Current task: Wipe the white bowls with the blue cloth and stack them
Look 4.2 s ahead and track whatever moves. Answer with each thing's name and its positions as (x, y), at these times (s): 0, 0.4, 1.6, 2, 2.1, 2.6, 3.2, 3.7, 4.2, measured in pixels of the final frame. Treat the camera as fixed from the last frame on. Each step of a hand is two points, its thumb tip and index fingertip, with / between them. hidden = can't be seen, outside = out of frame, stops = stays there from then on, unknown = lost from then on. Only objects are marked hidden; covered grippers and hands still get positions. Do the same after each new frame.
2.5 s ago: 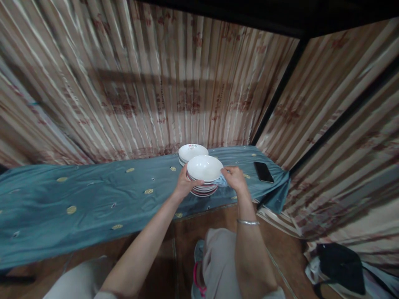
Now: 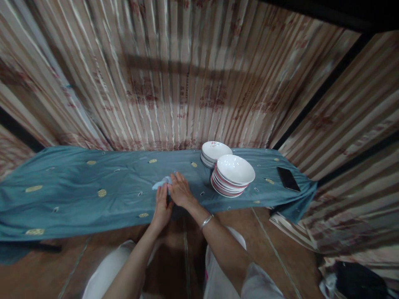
light blue cloth: (162, 183) (170, 187) stops
black smartphone: (288, 179) (288, 179) (286, 177) (270, 188) (262, 193) (211, 228) (146, 218) (150, 228) (161, 219)
left hand: (172, 200)/(168, 184) (177, 200)/(175, 188) (180, 206)/(177, 190) (178, 207)/(173, 189) (178, 208)/(169, 190) (176, 239)/(182, 225) (132, 220)/(147, 213) (132, 226)/(147, 224) (145, 219)/(157, 216)
right hand: (168, 185)/(172, 175) (184, 206)/(178, 189) (282, 181)/(291, 184) unknown

